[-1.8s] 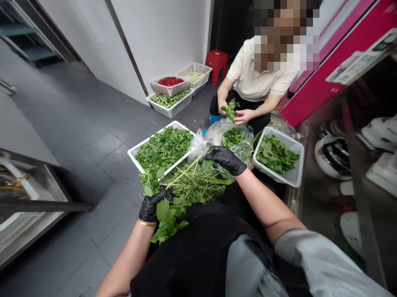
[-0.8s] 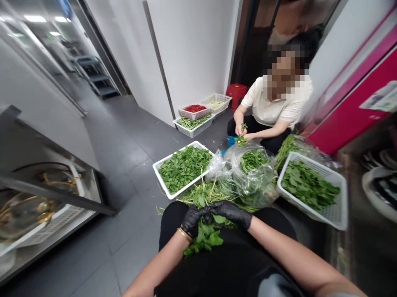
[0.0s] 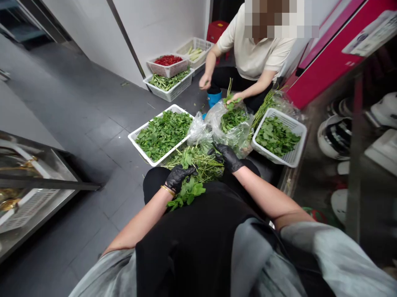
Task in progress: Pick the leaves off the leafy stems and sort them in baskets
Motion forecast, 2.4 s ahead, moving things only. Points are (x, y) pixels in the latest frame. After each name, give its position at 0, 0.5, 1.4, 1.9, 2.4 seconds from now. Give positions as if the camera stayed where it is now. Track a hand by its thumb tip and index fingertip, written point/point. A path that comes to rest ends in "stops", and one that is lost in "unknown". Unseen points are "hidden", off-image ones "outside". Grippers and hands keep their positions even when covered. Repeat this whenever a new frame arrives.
bunch of leafy green stems: (187, 183) (178, 180) (172, 174) (158, 173) (160, 165)
left hand: (196, 168)/(194, 170) (188, 169)/(183, 162) (180, 157)/(176, 162) (164, 152)/(164, 156) (161, 146)/(164, 148)
right hand: (212, 142)/(209, 151) (184, 157)/(187, 155) (199, 121)/(200, 129) (167, 110)/(169, 116) (161, 144)/(167, 146)

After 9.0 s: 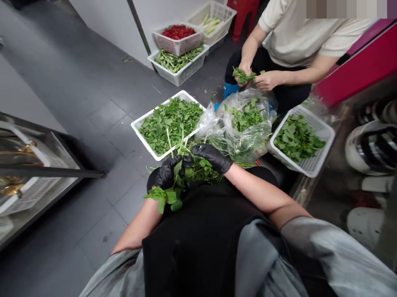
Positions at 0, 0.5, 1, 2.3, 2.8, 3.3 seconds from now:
bunch of leafy green stems: (172, 181) (163, 160) (159, 151) (151, 147) (147, 148) (145, 150)
right hand: (191, 152)/(193, 155) (174, 131)/(177, 134) (161, 130)/(164, 134) (148, 138)/(149, 140) (149, 137)/(152, 139) (159, 121)/(159, 116)

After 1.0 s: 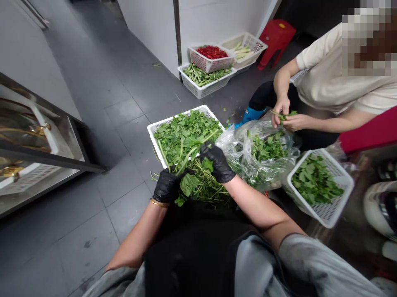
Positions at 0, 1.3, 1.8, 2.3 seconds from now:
bunch of leafy green stems: (185, 169) (174, 161) (173, 163) (168, 162)
left hand: (189, 171)/(187, 171) (175, 158)/(174, 155) unknown
right hand: (195, 149)/(193, 151) (176, 152)/(173, 152) (178, 151)/(178, 153) (183, 133)/(184, 128)

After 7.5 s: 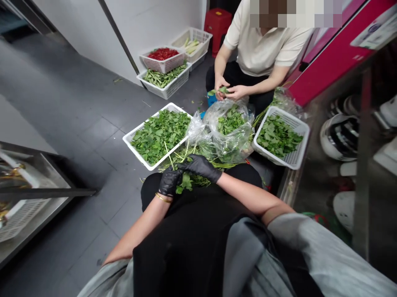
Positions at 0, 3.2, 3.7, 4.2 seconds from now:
bunch of leafy green stems: (183, 173) (186, 163) (190, 172) (194, 182)
right hand: (183, 163)/(190, 164) (188, 164)/(187, 155) (208, 142)/(207, 143) (192, 194)/(192, 190)

